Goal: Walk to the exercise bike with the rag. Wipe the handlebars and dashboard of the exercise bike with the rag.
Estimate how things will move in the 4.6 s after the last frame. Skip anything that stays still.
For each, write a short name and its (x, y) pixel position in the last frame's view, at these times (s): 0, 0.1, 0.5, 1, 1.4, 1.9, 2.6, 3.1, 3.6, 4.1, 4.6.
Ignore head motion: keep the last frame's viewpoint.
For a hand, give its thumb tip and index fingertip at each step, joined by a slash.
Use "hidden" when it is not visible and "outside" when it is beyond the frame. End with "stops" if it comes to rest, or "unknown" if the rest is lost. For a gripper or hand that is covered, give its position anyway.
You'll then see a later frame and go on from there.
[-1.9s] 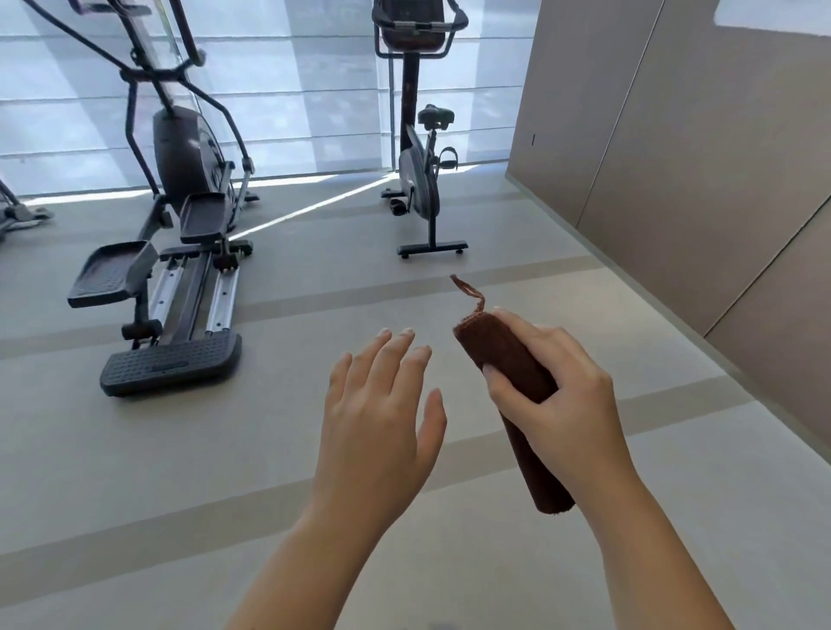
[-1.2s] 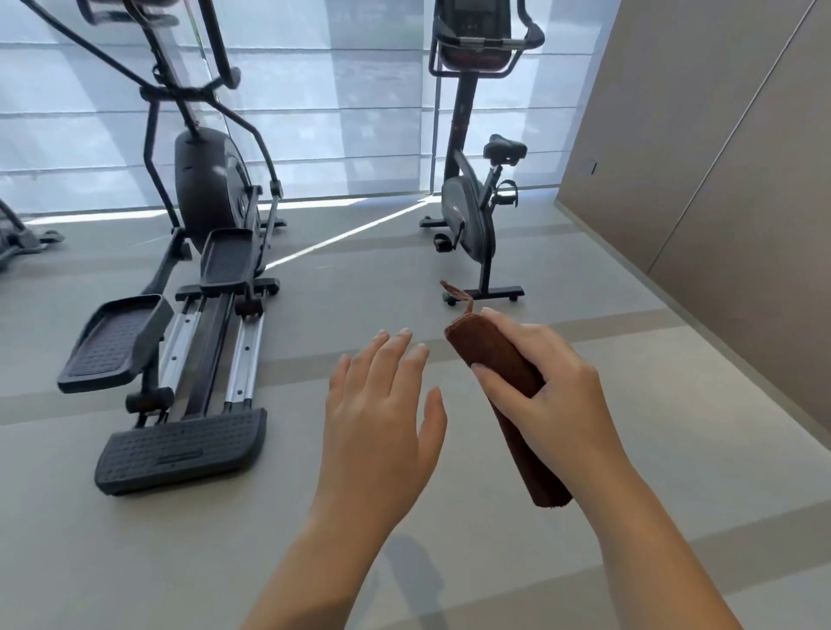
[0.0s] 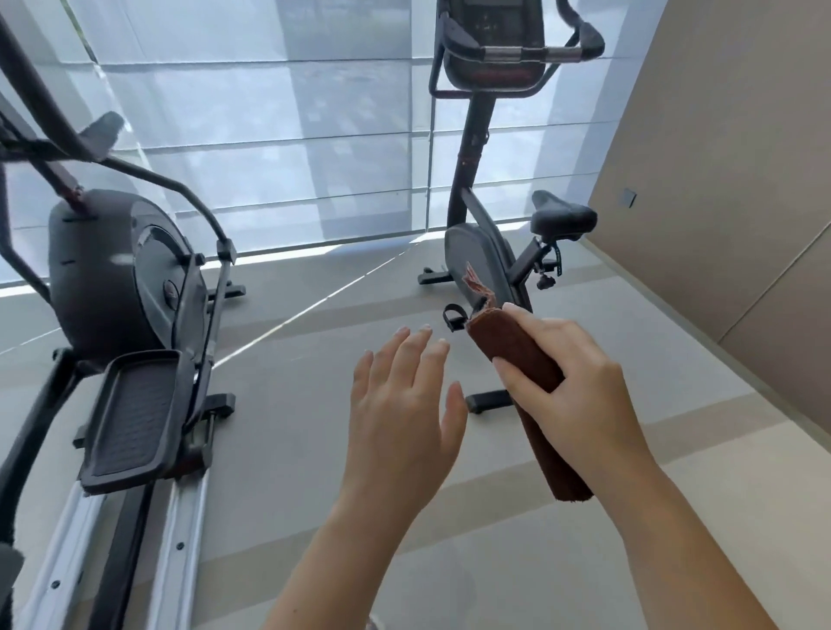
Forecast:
brown rolled rag: (535, 384) (474, 312) (422, 216) (459, 122) (463, 109) (450, 69) (465, 19) (461, 24) stops
left hand: (450, 386)/(439, 350) (406, 322)/(400, 293) (374, 232)/(370, 212) (423, 139)/(422, 122) (433, 115)/(431, 107) (427, 71)/(428, 62) (445, 39)/(443, 27) (448, 32)/(445, 29) (448, 32)/(445, 32) (449, 38)/(445, 32) (450, 39)/(445, 33)
right hand: (494, 361)/(502, 302) (441, 294)/(448, 243) (402, 205)/(407, 173) (447, 114)/(451, 90) (452, 106)/(457, 86) (440, 62)/(449, 50) (457, 11)/outside (450, 17)/(448, 6) (452, 19)/(448, 6) stops

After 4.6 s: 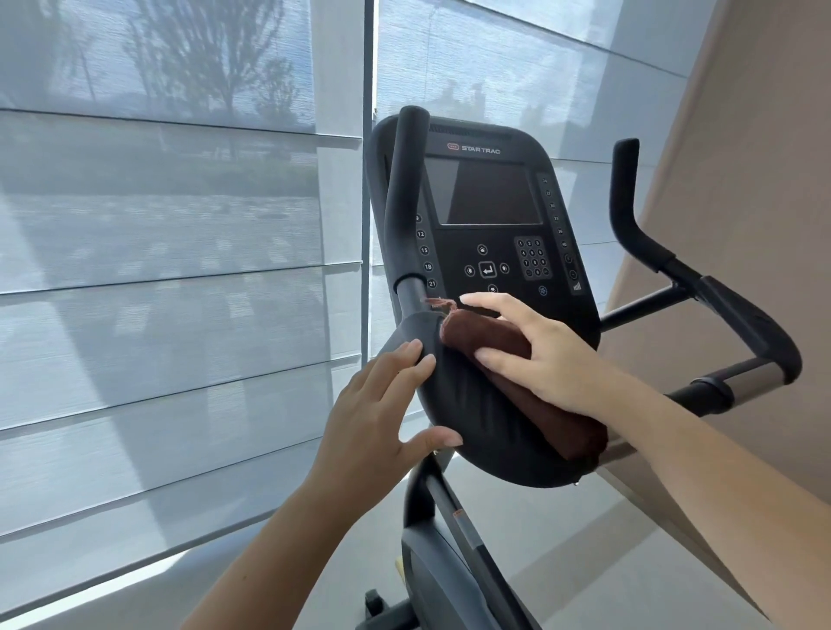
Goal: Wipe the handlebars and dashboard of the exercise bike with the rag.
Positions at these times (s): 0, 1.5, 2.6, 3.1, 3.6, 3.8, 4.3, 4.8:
brown rolled rag: (519, 379) (505, 416) (563, 504) (573, 495) (583, 532) (575, 471) (562, 479) (501, 483)
left hand: (460, 422)/(427, 366) (424, 414)/(422, 365) (471, 444)/(476, 410) (476, 447)/(480, 414) (473, 446)/(479, 415) (471, 448)/(479, 416) (477, 446)/(479, 416) (445, 424)/(466, 397)
right hand: (473, 352)/(453, 300) (476, 388)/(451, 334) (592, 468)/(640, 447) (606, 457)/(651, 442) (610, 469)/(660, 436) (584, 411)/(616, 380) (562, 416)/(591, 385) (524, 422)/(568, 398)

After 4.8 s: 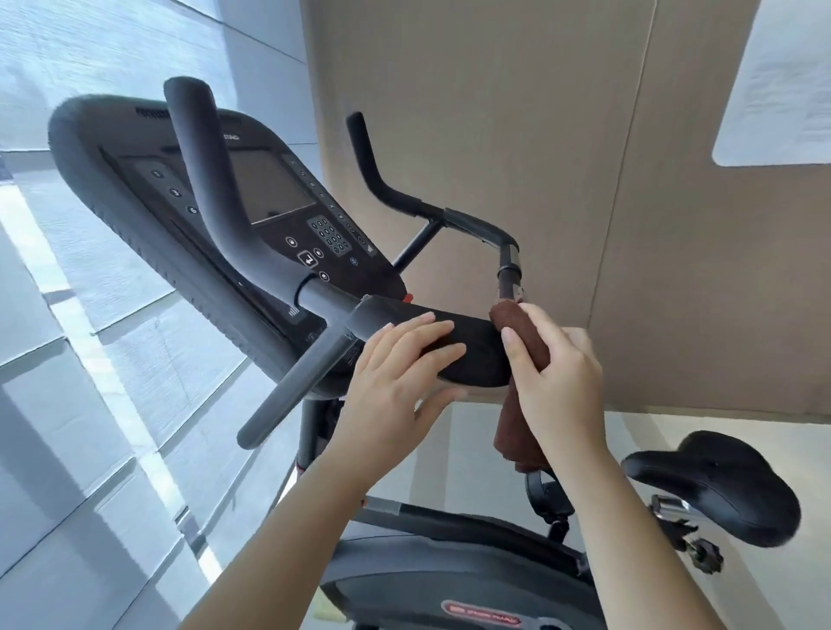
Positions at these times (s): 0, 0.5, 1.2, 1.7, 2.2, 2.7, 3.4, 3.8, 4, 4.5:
brown rolled rag: (519, 384) (463, 398) (459, 395) (354, 351) (286, 198) (271, 249) (276, 258) (253, 178) (296, 251) (265, 188)
left hand: (463, 376)/(453, 347) (401, 341)/(399, 318) (392, 340)/(403, 320) (284, 307)/(295, 283) (272, 274)/(222, 190) (257, 268)/(209, 182) (254, 270)/(204, 177) (218, 241)/(192, 191) (224, 240)/(201, 193) (228, 235)/(207, 190)
right hand: (511, 331)/(519, 299) (461, 334)/(487, 303) (464, 334)/(494, 304) (353, 298)/(391, 272) (245, 138)/(250, 105) (227, 237)/(189, 199) (252, 264)/(225, 231) (209, 137)/(199, 98) (246, 261)/(202, 216) (224, 152)/(216, 97)

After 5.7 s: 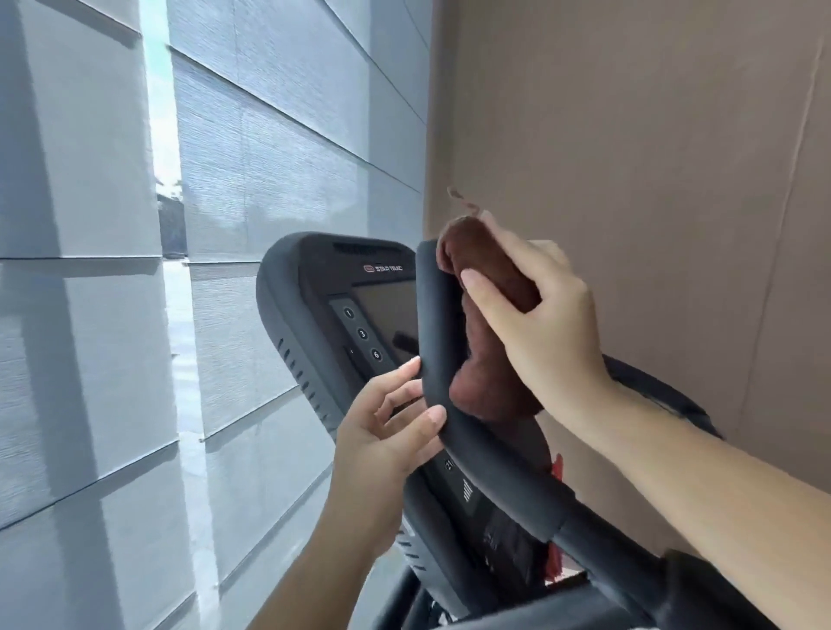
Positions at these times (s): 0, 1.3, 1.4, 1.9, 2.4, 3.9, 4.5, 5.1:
brown rolled rag: (488, 322) (411, 336) (407, 344) (479, 480) (465, 466) outside outside outside
left hand: (444, 415)/(428, 362) (378, 440)/(390, 404) (378, 436)/(390, 403) (378, 434)/(388, 399) (386, 437)/(388, 400) (754, 612)/(705, 533) outside/(677, 532) outside/(666, 559)
right hand: (468, 274)/(489, 202) (389, 296)/(403, 246) (373, 306)/(399, 262) (446, 467)/(426, 428) (442, 431)/(449, 375) outside outside/(736, 544) outside/(799, 602)

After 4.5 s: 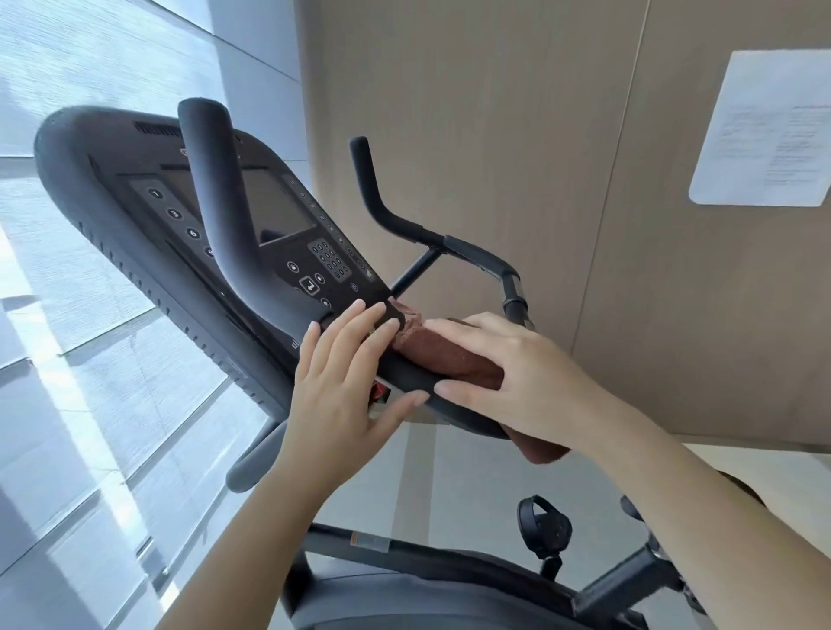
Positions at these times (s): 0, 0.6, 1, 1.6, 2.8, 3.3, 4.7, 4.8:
brown rolled rag: (478, 374) (493, 402) (569, 424) (586, 363) (530, 335) (535, 338) (524, 315) (526, 316)
left hand: (424, 379)/(394, 320) (433, 383)/(389, 339) (510, 398)/(410, 351) (566, 404)/(527, 378) (550, 383)/(543, 382) (545, 385)/(536, 380) (572, 359)/(559, 355) (562, 345)/(551, 337)
right hand: (435, 380)/(417, 315) (465, 393)/(447, 342) (547, 423)/(527, 378) (563, 339)/(553, 291) (515, 309)/(496, 312) (536, 317)/(509, 311) (523, 298)/(507, 292) (524, 298)/(507, 291)

